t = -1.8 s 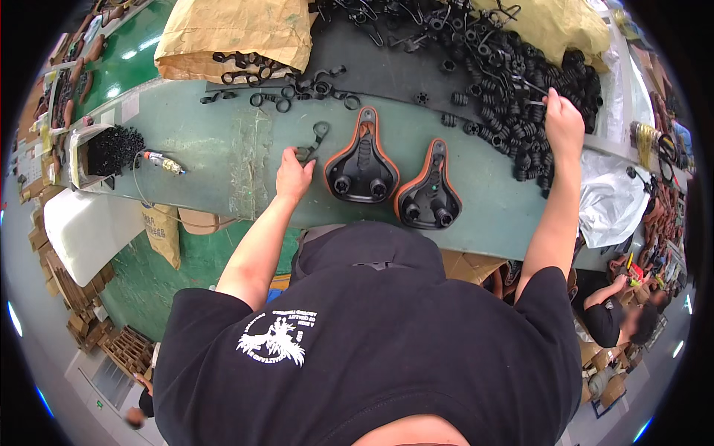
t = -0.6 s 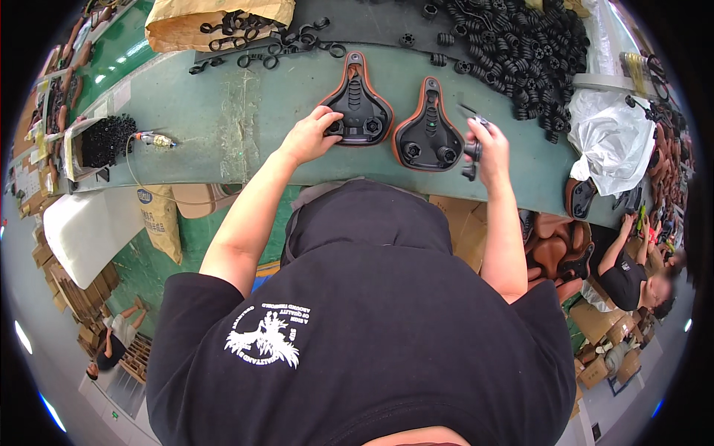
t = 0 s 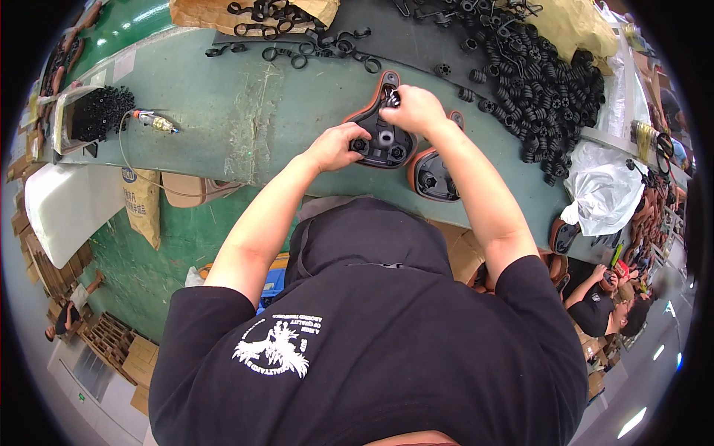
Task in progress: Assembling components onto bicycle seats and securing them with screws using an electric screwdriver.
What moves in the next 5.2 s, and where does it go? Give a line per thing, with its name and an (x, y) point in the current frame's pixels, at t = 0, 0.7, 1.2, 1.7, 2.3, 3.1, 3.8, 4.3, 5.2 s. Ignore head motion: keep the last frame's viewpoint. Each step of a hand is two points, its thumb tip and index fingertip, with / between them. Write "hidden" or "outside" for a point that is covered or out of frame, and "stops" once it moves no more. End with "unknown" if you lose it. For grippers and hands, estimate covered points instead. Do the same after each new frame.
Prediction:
brown bicycle seat with black base: (380, 128) (387, 111) (377, 127) (203, 86) stops
brown bicycle seat with black base: (435, 173) (435, 173) (436, 161) (370, 139) (369, 138) (369, 138) (373, 137) (380, 116) (218, 157)
black metal seat rail with clamp: (392, 109) (396, 97) (379, 116) (188, 89) stops
black double-ring bracket: hidden hidden hidden (339, 62) (345, 69) (364, 157) (365, 155) hidden hidden
black metal seat rail with clamp: hidden hidden hidden hidden (448, 14) (436, 152) (376, 128) (386, 101) (202, 157)
left hand: (357, 156)/(366, 137) (378, 121)/(364, 107) (350, 128)/(347, 120) (197, 150)/(203, 150) (334, 84)/(325, 79) (339, 163)/(350, 143) (349, 169)/(358, 147) (374, 123)/(361, 113) (212, 178)/(210, 172)
right hand: (386, 111)/(401, 101) (369, 126)/(397, 101) (442, 143)/(459, 132) (395, 140)/(402, 134) (450, 24)/(449, 27) (414, 161)/(442, 141) (360, 124)/(390, 111) (367, 128)/(394, 105) (414, 166)/(421, 164)

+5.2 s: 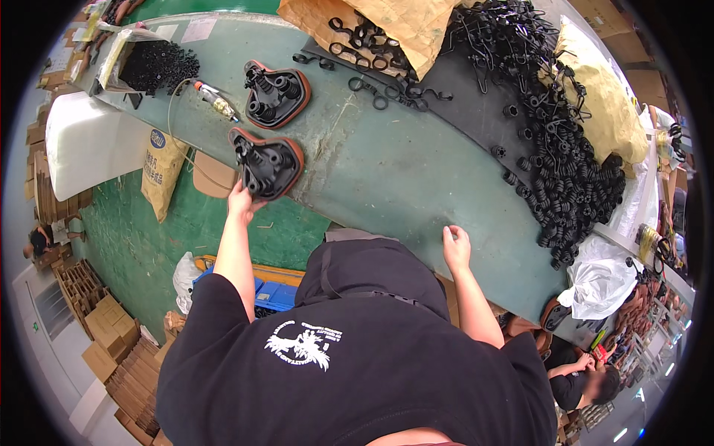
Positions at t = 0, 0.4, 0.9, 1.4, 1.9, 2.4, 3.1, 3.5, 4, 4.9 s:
brown bicycle seat with black base: (268, 164) (267, 130) (275, 131) stops
brown bicycle seat with black base: (554, 312) (554, 312) (554, 312) (554, 312) (554, 312) (548, 305) (493, 265) (429, 219) (432, 204) (450, 204)
brown bicycle seat with black base: hidden hidden hidden (511, 380) (510, 374) (514, 366) (536, 357) (503, 258) (486, 230) (499, 233)
brown bicycle seat with black base: hidden hidden hidden (494, 382) (491, 377) (495, 367) (521, 351) (526, 275) (511, 272) (511, 272)
black metal seat rail with clamp: (257, 159) (256, 125) (277, 130) hidden hidden hidden hidden hidden hidden hidden
left hand: (252, 181)/(250, 174) (248, 145)/(249, 139) (354, 175)/(351, 178) (518, 287)/(514, 279) (546, 300)/(539, 286) (538, 290)/(539, 280) (467, 259)/(468, 242) (398, 234)/(392, 220) (403, 217)/(397, 208) (461, 256)/(464, 246)
right hand: (445, 228)/(450, 227) (442, 234)/(452, 230) (477, 304)/(483, 307) (495, 383)/(487, 376) (506, 387)/(492, 380) (507, 379)/(497, 371) (522, 370)/(520, 381) (497, 276)/(525, 271) (503, 259)/(505, 253) (514, 322)/(503, 318)

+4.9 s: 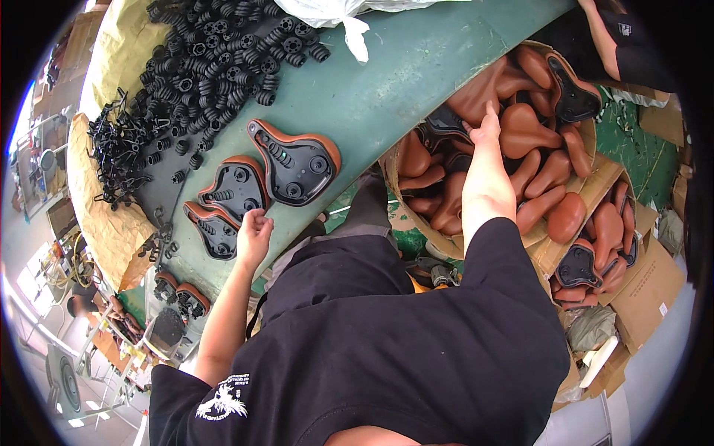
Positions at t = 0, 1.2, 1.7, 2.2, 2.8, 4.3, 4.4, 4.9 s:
brown bicycle seat with black base: (480, 96) (339, 111) stops
black coil spring: hidden (305, 23) (242, 89) (252, 96) (192, 247) (218, 256) stops
black coil spring: hidden hidden hidden (248, 116) (178, 247) (221, 242) stops
black double-ring bracket: hidden hidden hidden hidden hidden (195, 237) (201, 237) (216, 247)
black metal seat rail with clamp: hidden hidden hidden hidden hidden (129, 82) (129, 85) (135, 132)
left hand: (267, 220)/(261, 212) (266, 255)/(260, 250) (259, 267)/(254, 263) (211, 247)/(207, 240) (202, 251)/(192, 241) (194, 246)/(186, 241) (203, 248)/(195, 245) (219, 257)/(227, 254)
right hand: (488, 99)/(482, 108) (284, 39)/(315, 7) (237, 98)/(235, 79) (259, 98)/(254, 83) (186, 241)/(180, 227) (136, 94)/(147, 63) (136, 96)/(146, 64) (140, 139)/(134, 111)

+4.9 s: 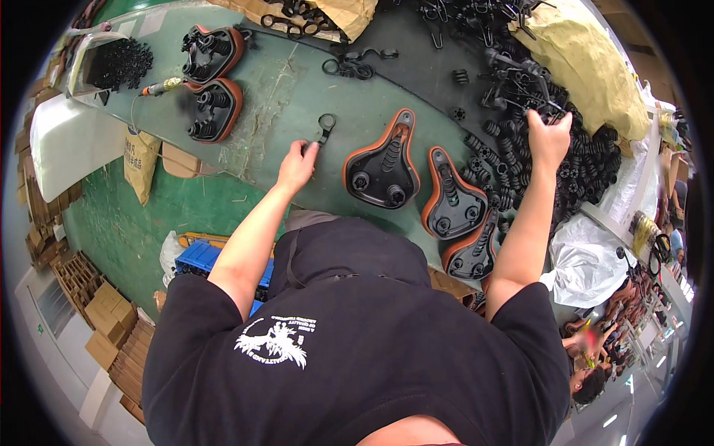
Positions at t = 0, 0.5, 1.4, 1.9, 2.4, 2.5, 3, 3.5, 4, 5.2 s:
brown bicycle seat with black base: (384, 167) (384, 167) (384, 167) (383, 165) (384, 158) (384, 158) (380, 165) (266, 98) stops
brown bicycle seat with black base: (452, 201) (452, 201) (452, 201) (452, 201) (452, 201) (452, 201) (452, 201) (446, 198) (395, 192) (372, 172)
black double-ring bracket: (319, 134) (337, 143) (376, 188) (374, 187) hidden hidden hidden hidden hidden hidden
black metal seat rail with clamp: (535, 98) (465, 195) (430, 158) (393, 148) (390, 152) (388, 154) (388, 152) (257, 88) (255, 83) (255, 83)
bunch of black double-ring brackets: hidden hidden hidden hidden hidden hidden (288, 17) (288, 17) (288, 17) (323, 39)
left hand: (313, 148)/(312, 150) (325, 157)/(313, 140) (352, 192)/(367, 176) (353, 192)/(363, 174) (382, 163)/(362, 136) (387, 161)/(371, 141) (365, 152)/(358, 148) (247, 104)/(245, 104) (252, 39)/(241, 44) (329, 11)/outside
right hand: (533, 112)/(559, 115) (465, 197)/(469, 189) (436, 143)/(418, 158) (384, 153)/(407, 143) (369, 170)/(405, 142) (371, 170)/(403, 146) (398, 173)/(425, 154) (462, 197)/(482, 188) (417, 206)/(427, 197) (434, 209)/(443, 197)

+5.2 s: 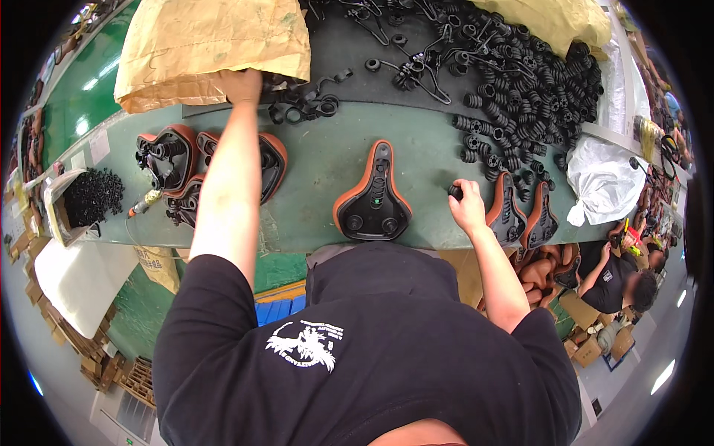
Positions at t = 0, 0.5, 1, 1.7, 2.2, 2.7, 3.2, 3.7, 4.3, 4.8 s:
black coil spring: (455, 192) (449, 171) (466, 179) (396, 203) (350, 223) (374, 209) stops
black coil spring: hidden hidden hidden (409, 212) (389, 230) (409, 212) stops
bunch of black double-ring brackets: (266, 85) (313, 65) (307, 79) (330, 100) stops
black double-ring bracket: hidden hidden hidden hidden hidden hidden (291, 120) (300, 146) (315, 195) (319, 207)
black metal seat rail with clamp: (415, 71) (415, 71) (415, 71) (415, 71) (415, 71) (415, 71) (415, 71) (414, 74) (432, 114) (453, 212)
left hand: (255, 54)/(237, 45) (343, 80)/(313, 74) (319, 102)/(272, 100) (390, 211)/(401, 196) (352, 232)/(357, 223) (379, 215)/(383, 208) (307, 142)/(279, 126) (305, 167)/(302, 163) (302, 211)/(309, 177) (316, 218)/(306, 207)
right hand: (450, 196)/(453, 182) (443, 178)/(448, 163) (459, 180)/(470, 170) (404, 207)/(398, 199) (390, 235)/(388, 225) (410, 214)/(407, 201) (408, 216)/(404, 209) (421, 99)/(441, 87) (466, 128)/(464, 121) (455, 187)/(459, 170)

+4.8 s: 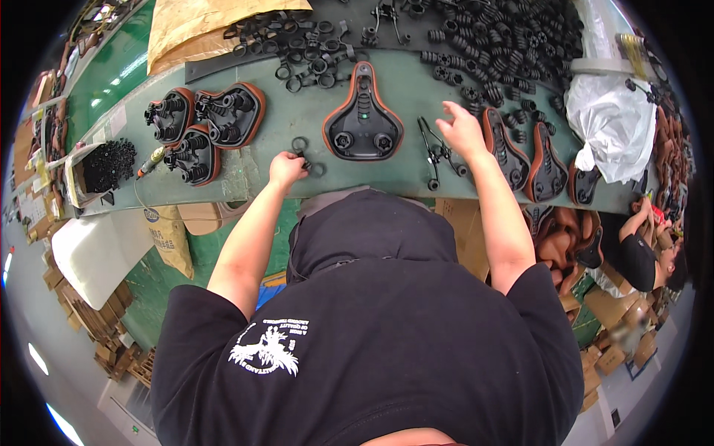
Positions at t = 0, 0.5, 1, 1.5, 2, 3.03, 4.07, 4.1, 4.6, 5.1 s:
brown bicycle seat with black base: (363, 120) (363, 120) (363, 120) (355, 117) (361, 118) (204, 54) stops
brown bicycle seat with black base: (505, 154) (505, 154) (505, 154) (505, 154) (505, 154) (505, 154) (376, 142) (377, 142) (383, 126) (384, 127)
black double-ring bracket: (307, 157) (300, 139) (363, 143) hidden hidden hidden hidden hidden hidden hidden
black metal seat rail with clamp: (438, 153) (431, 150) (401, 99) (362, 104) (363, 103) (199, 49) (195, 58) stops
black coil spring: hidden hidden hidden hidden hidden hidden hidden hidden (454, 95) (356, 136)
left hand: (302, 166)/(295, 158) (284, 153)/(278, 133) (347, 157)/(349, 134) (349, 129)/(333, 104) (349, 100)/(340, 102) (191, 72)/(192, 81) (359, 130)/(342, 117) (361, 136)/(343, 123) (380, 110)/(375, 91) (365, 145)/(361, 125)
right hand: (436, 125)/(440, 109) (425, 168)/(443, 137) (396, 80)/(392, 92) (352, 119)/(379, 86) (360, 117)/(381, 90) (447, 136)/(455, 122) (421, 104)/(438, 92) (428, 96)/(451, 83) (443, 96)/(452, 88) (419, 112)/(419, 93)

